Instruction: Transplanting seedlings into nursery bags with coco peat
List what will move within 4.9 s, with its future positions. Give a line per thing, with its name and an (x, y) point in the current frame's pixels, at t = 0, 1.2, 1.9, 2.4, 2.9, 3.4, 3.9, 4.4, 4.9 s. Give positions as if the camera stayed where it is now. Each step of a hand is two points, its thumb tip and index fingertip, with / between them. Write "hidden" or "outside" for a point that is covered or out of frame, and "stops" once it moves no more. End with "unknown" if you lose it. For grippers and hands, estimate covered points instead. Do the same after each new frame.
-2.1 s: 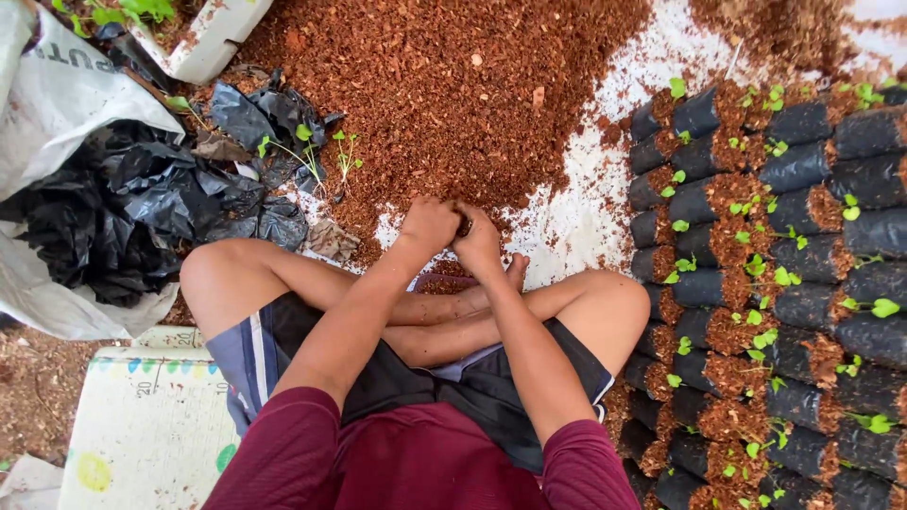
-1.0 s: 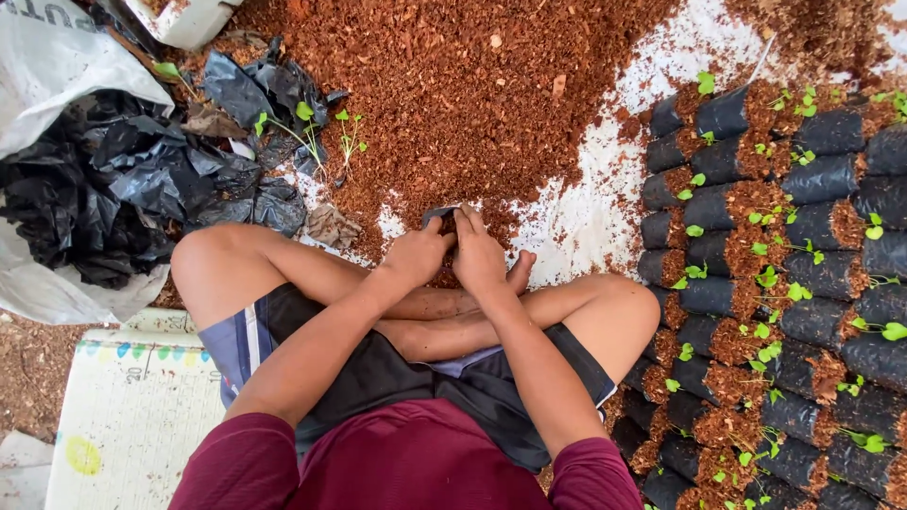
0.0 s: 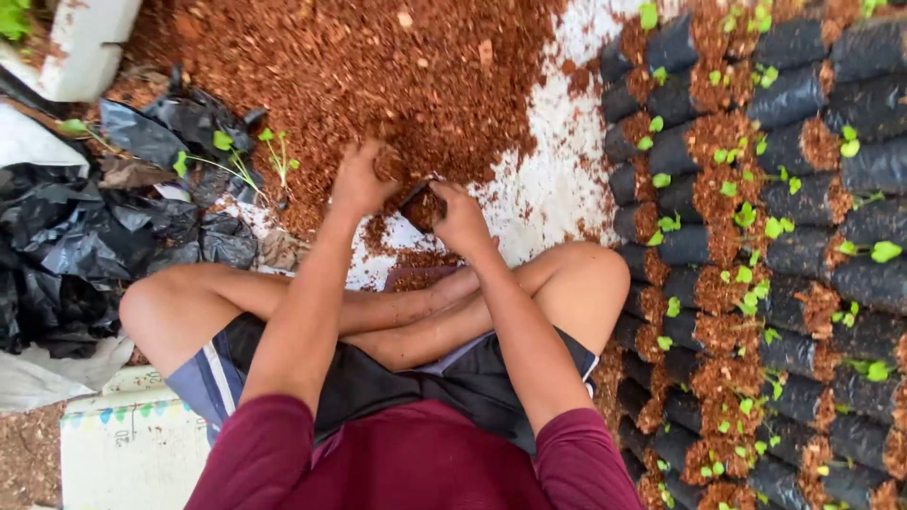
black plastic nursery bag: (422, 208) (443, 230) (440, 211) (429, 215) (429, 222) (429, 222) (429, 222) (425, 226) (408, 238)
left hand: (397, 180)/(388, 147) (434, 257)/(440, 225) (417, 233)/(433, 220) (407, 234)/(412, 214) (393, 195)/(360, 149) (418, 212)/(395, 165) (409, 219)/(408, 189) (423, 215)/(399, 194) (320, 197)/(322, 191)
right hand: (435, 212)/(431, 181) (445, 210)/(449, 203) (439, 215)/(448, 207) (468, 178)/(481, 170) (405, 179)/(398, 141) (443, 214)/(430, 201) (448, 219)/(433, 192) (427, 218)/(446, 201) (426, 212)/(443, 196)

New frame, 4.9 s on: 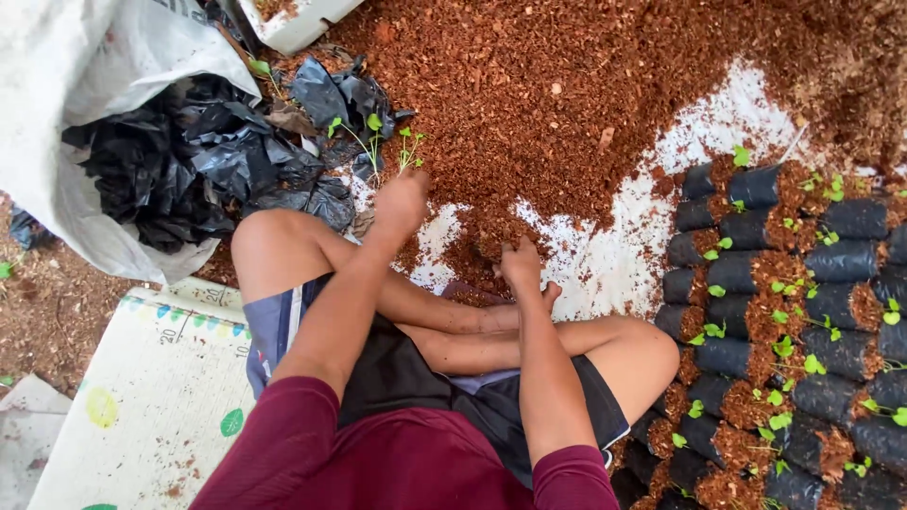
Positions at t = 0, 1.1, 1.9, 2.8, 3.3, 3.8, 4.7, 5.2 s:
black plastic nursery bag: (496, 244) (496, 244) (496, 244) (496, 244) (496, 244) (502, 263) (560, 247) outside
small-leaved green seedling: (410, 150) hidden (481, 244) (493, 242) (500, 241) (506, 243) (533, 193) outside
left hand: (420, 199)/(423, 195) (486, 248)/(501, 237) (469, 247)/(473, 243) (486, 255)/(495, 253) (493, 271)/(497, 222) (491, 254)/(501, 237) (548, 240)/(552, 197) outside
right hand: (505, 245)/(520, 239) (500, 250)/(503, 236) (491, 265)/(502, 240) (496, 271)/(512, 243) (484, 275)/(500, 257) (506, 259)/(512, 245) outside outside

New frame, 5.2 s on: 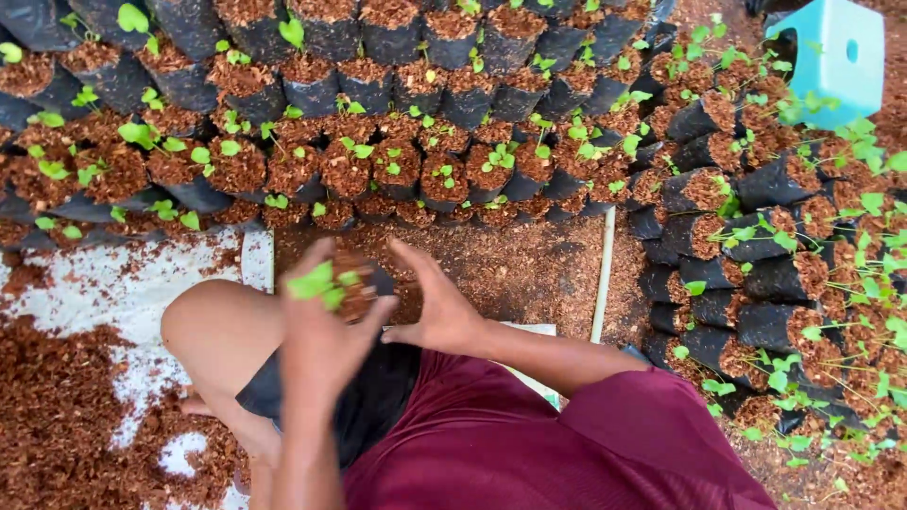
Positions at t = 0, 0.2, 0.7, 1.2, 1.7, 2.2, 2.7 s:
black plastic nursery bag: (354, 288) (487, 269) (639, 157) (621, 148) (614, 144) (611, 150) (608, 152)
small-leaved green seedling: (320, 285) (505, 250) (676, 150) (658, 137) (627, 114) (613, 119) (614, 113)
left hand: (386, 305)/(325, 242) (494, 319)/(437, 227) (158, 420)/(48, 427) (167, 420)/(147, 402) (212, 381)/(183, 376) (183, 365)/(192, 373) (190, 365)/(186, 383)
right hand: (384, 340)/(396, 244) (465, 307)/(500, 246) (609, 170)/(658, 149) (604, 160)/(646, 140) (599, 169)/(629, 131) (614, 172)/(627, 134) (616, 143)/(627, 151)

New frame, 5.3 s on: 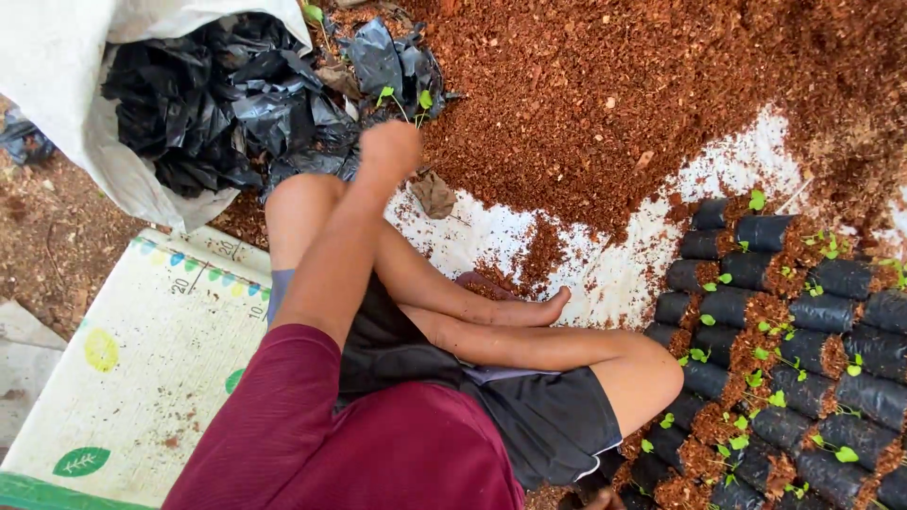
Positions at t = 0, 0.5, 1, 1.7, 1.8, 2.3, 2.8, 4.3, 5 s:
black plastic nursery bag: (373, 57) (373, 57) (367, 55) (473, 236) (492, 244) (497, 261) (495, 261) (502, 255) (498, 233)
left hand: (412, 160)/(402, 159) (400, 145)/(390, 126) (357, 46)/(359, 41) (468, 224)/(463, 219) (484, 235)/(481, 226) (493, 256)/(499, 238) (475, 263)/(478, 252) (488, 248)/(500, 242) (515, 189)/(508, 115)

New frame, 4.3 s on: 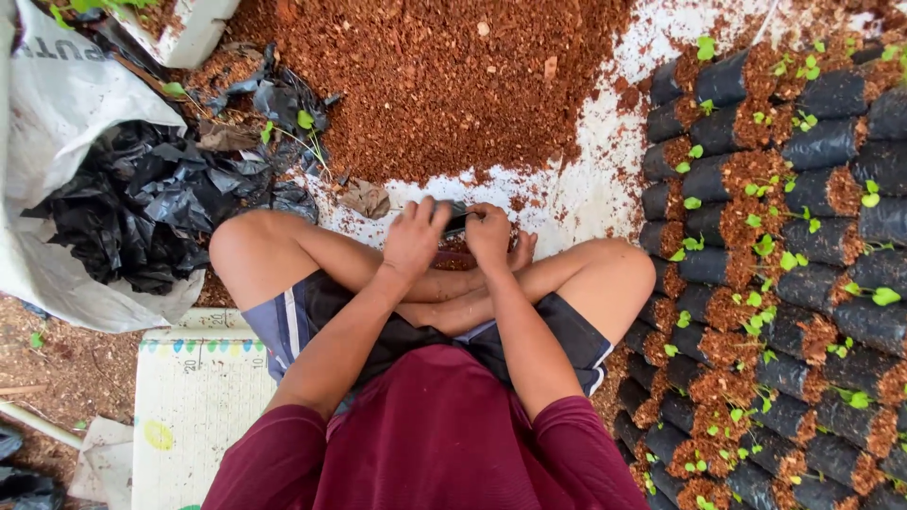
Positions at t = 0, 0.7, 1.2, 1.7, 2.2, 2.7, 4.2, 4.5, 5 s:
black plastic nursery bag: (456, 218) (446, 198) (448, 190) (466, 190) (458, 208) (463, 209) (455, 223) (465, 220) (449, 205)
left hand: (433, 220)/(441, 210) (435, 152)/(391, 83) (410, 119)/(403, 89) (469, 151)/(464, 163) (446, 208)/(456, 208) (474, 175)/(472, 125) (437, 210)/(443, 197) (449, 231)/(464, 206) (436, 239)/(453, 208)
right hand: (475, 215)/(467, 211) (467, 214)/(456, 194) (456, 205)/(455, 176) (456, 209)/(465, 186) (459, 220)/(466, 186) (463, 222)/(474, 189) (474, 198)/(487, 190) (474, 205)/(476, 195) (458, 201)/(459, 197)

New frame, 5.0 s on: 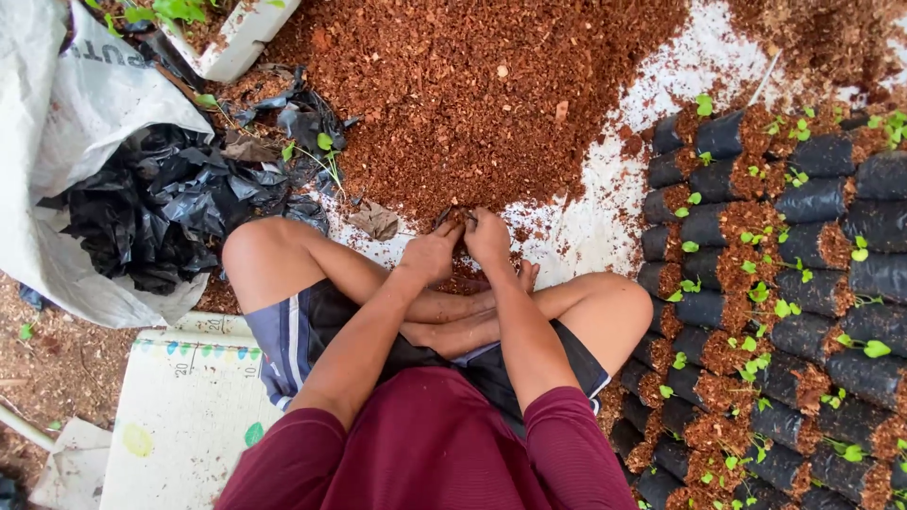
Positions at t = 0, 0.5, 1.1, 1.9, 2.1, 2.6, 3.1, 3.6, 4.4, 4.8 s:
black plastic nursery bag: (456, 227) (468, 228) (461, 227) (460, 245) (460, 245) (460, 245) (471, 247) (445, 260) stops
long-stemmed two-leaf seedling: (319, 156) (319, 156) (319, 156) (319, 156) (319, 156) (319, 156) (319, 156) (317, 149) (424, 269) (439, 252)
left hand: (442, 259)/(460, 230) (437, 245)/(452, 238) (438, 229)/(439, 229) (445, 228)/(453, 181) (450, 246)/(466, 212) (446, 217)/(448, 194) (461, 242)/(471, 212) (351, 196)/(347, 187) (441, 245)/(443, 233) (449, 246)/(449, 238)
right hand: (466, 223)/(467, 219) (485, 219)/(487, 218) (484, 228)/(487, 222) (468, 216)/(461, 183) (472, 240)/(475, 210) (493, 235)/(490, 223) (473, 235)/(472, 229) (487, 256)/(490, 245) (453, 232)/(450, 220) (458, 239)/(457, 229)

